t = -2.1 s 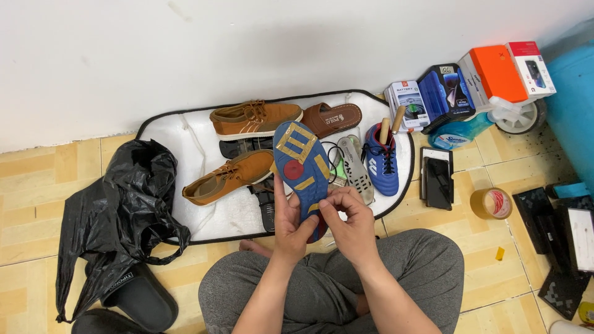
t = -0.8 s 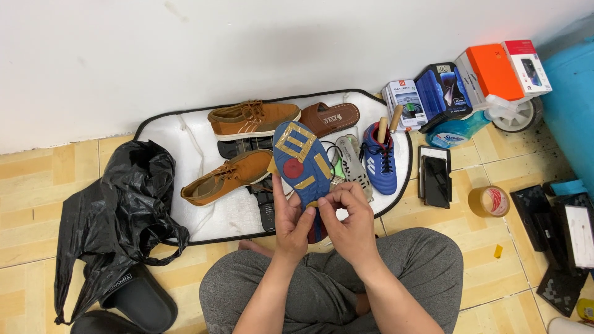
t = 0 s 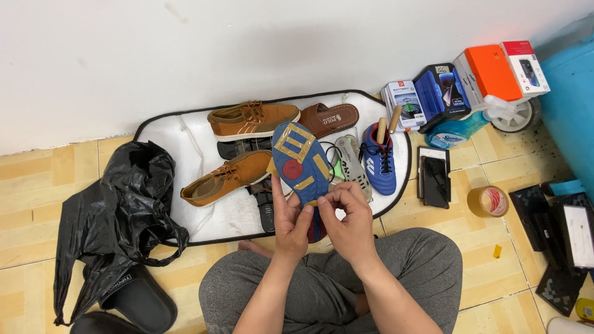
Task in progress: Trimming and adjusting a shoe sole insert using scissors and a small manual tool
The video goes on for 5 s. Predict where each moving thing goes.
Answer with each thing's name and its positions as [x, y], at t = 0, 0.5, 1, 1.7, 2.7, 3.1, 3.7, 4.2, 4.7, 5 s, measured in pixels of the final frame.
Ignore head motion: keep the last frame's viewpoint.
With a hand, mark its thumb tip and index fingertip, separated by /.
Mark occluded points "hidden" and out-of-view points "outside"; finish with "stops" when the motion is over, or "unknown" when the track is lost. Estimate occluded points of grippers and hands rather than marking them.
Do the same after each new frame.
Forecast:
blue insole with red patches and tape strips: [302, 176] [297, 178] [299, 186] [298, 212] [304, 206] [311, 202] [327, 198] [338, 197] [327, 193] [354, 197]
small square of yellow-brown tape: [270, 167] [267, 170] [265, 172] [262, 174] [265, 173] [265, 172] [270, 170] [274, 169] [272, 168] [299, 177]
left hand: [310, 208]/[270, 177] [305, 208]/[269, 178] [300, 207]/[265, 179] [299, 209]/[263, 178] [304, 206]/[265, 177] [302, 208]/[265, 181] [307, 209]/[268, 179] [306, 210]/[271, 178] [304, 207]/[270, 175] [320, 214]/[296, 180]
right hand: [323, 197]/[321, 205] [319, 197]/[320, 206] [305, 201]/[315, 203] [328, 187]/[320, 194] [325, 194]/[313, 192] [292, 192]/[308, 174] [324, 173]/[314, 176] [322, 179]/[317, 187] [339, 192]/[333, 172] [339, 224]/[335, 201]

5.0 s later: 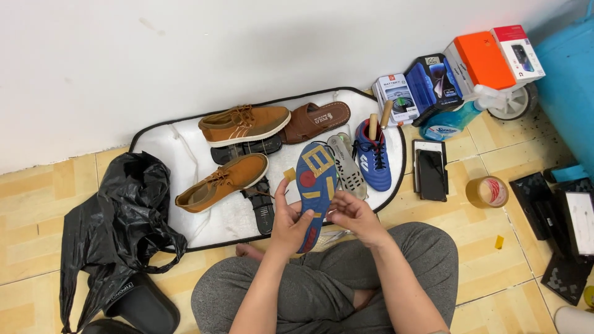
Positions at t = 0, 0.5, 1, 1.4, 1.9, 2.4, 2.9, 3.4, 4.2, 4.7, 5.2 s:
blue insole with red patches and tape strips: [315, 190] [315, 203] stops
metal scissors with gold handles: [340, 235] [340, 235] [358, 233] [367, 232] [362, 232] [375, 224] hidden [305, 244] hidden hidden hidden
small square of yellow-brown tape: [290, 174] [286, 185] [290, 185] [289, 185] [284, 186] [283, 185] [272, 174] [256, 177] [295, 190] [300, 206] hidden
left hand: [311, 209]/[287, 177] [290, 212]/[281, 186] [276, 197]/[282, 186] [276, 198]/[281, 187] [271, 199]/[276, 189] [272, 199]/[275, 187] [276, 202]/[265, 179] [257, 203]/[255, 182] [269, 202]/[290, 189] [283, 200]/[282, 182] [302, 213]/[303, 211]
right hand: [331, 219]/[327, 196] [320, 206]/[321, 204] [356, 222]/[358, 217] [375, 214]/[376, 216] [370, 216]/[371, 217] [394, 199]/[392, 203] [344, 217]/[331, 221] [300, 250]/[297, 240] [304, 193]/[321, 188] [313, 207]/[317, 196] [321, 215]/[307, 206]

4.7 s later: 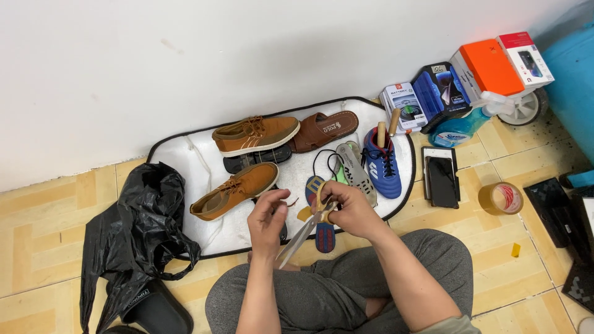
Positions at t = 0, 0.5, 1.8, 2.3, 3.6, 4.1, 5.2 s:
metal scissors with gold handles: [310, 224] [307, 232] [342, 229] [341, 239] [334, 238] stops
left hand: [289, 208]/[287, 191] [307, 220]/[308, 218] stops
right hand: [318, 214]/[321, 204] [326, 222]/[311, 214] [329, 251]/[326, 238] [337, 258]/[336, 250] [331, 258]/[343, 259] stops

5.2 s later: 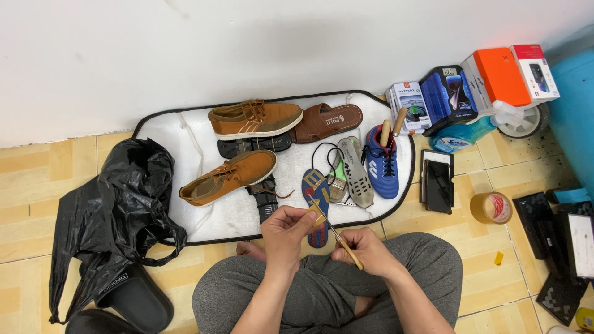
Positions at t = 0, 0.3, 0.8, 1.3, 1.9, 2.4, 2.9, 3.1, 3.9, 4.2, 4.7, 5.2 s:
metal scissors with gold handles: [338, 237] [338, 236] [345, 223] [351, 229] [352, 229] [360, 211] [374, 219] [372, 222] [379, 224] stops
small square of yellow-brown tape: [316, 216] [317, 216] [284, 189] [299, 184] [299, 185] [264, 179] [273, 188] [278, 188] [290, 187] [290, 186] [287, 186] [272, 186]
left hand: [313, 216]/[308, 215] [313, 216]/[309, 214] [297, 206]/[281, 193] [307, 220]/[297, 189] [308, 217]/[299, 190] [292, 209]/[258, 182] [281, 205]/[267, 189] [282, 207]/[270, 190] [297, 220]/[282, 189] [298, 219]/[282, 189] [297, 213]/[280, 187] [287, 207]/[267, 189]
right hand: [332, 256]/[342, 258] [331, 257]/[341, 258] [338, 236]/[361, 240] [367, 239]/[380, 236] [369, 236]/[379, 233] [376, 222]/[382, 212] [389, 217]/[387, 206] [388, 218]/[387, 208] [319, 220]/[311, 209] [318, 218]/[311, 211] [325, 214]/[322, 213] [304, 235]/[327, 207]

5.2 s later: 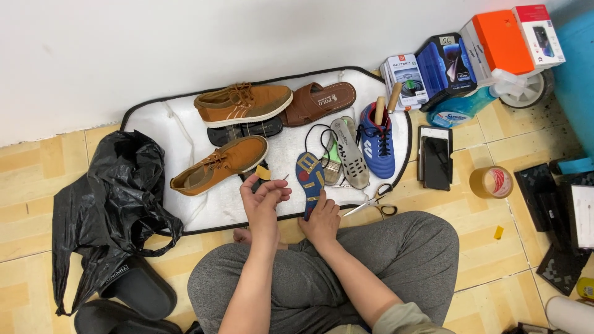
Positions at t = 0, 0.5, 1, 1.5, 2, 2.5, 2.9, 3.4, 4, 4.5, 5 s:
blue insole with red patches and tape strips: [311, 186] [310, 186] [303, 188] [277, 171] [258, 173] [241, 186] [239, 186] stops
small square of yellow-brown tape: [263, 173] [263, 174] [241, 170] hidden hidden hidden hidden hidden hidden hidden hidden
left hand: [279, 193]/[258, 175] [278, 194]/[257, 177] [276, 189]/[237, 175] [239, 173]/[228, 159] [234, 180]/[210, 148] [197, 194]/[233, 147] [197, 197]/[230, 149] [193, 193]/[239, 150] [193, 200]/[237, 154] [191, 191]/[235, 150] [197, 198]/[229, 150]
right hand: [301, 220]/[323, 191] [299, 221]/[321, 189] [304, 218]/[331, 186] [288, 228]/[322, 176] [277, 237]/[316, 192] [288, 236]/[289, 212] [283, 220]/[278, 222] [275, 220]/[275, 224] [275, 216]/[274, 220] [274, 217]/[271, 219] [282, 218]/[278, 220]

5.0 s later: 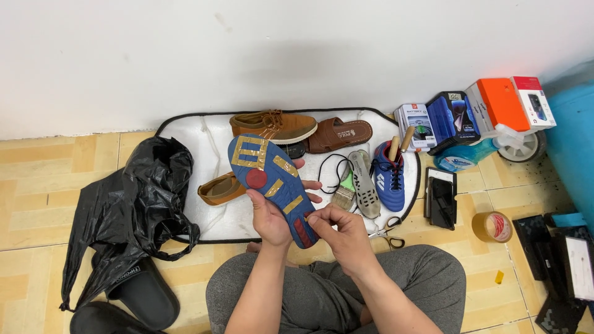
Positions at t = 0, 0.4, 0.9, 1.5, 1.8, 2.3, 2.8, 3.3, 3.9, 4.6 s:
left hand: [247, 192]/[276, 156] [248, 195]/[274, 156] [249, 195]/[275, 157] [251, 196]/[274, 157] [251, 196]/[274, 157] [243, 192]/[281, 160] [243, 192]/[280, 159] [253, 200]/[287, 167] [251, 196]/[290, 165] [237, 187]/[294, 159]
right hand: [312, 221]/[308, 223] [310, 220]/[305, 221] [310, 219]/[305, 221] [313, 219]/[307, 222] [311, 219]/[306, 221] [304, 218]/[301, 220] [302, 219]/[301, 220] [297, 218]/[297, 220] [299, 216]/[312, 222] [304, 223]/[307, 211]

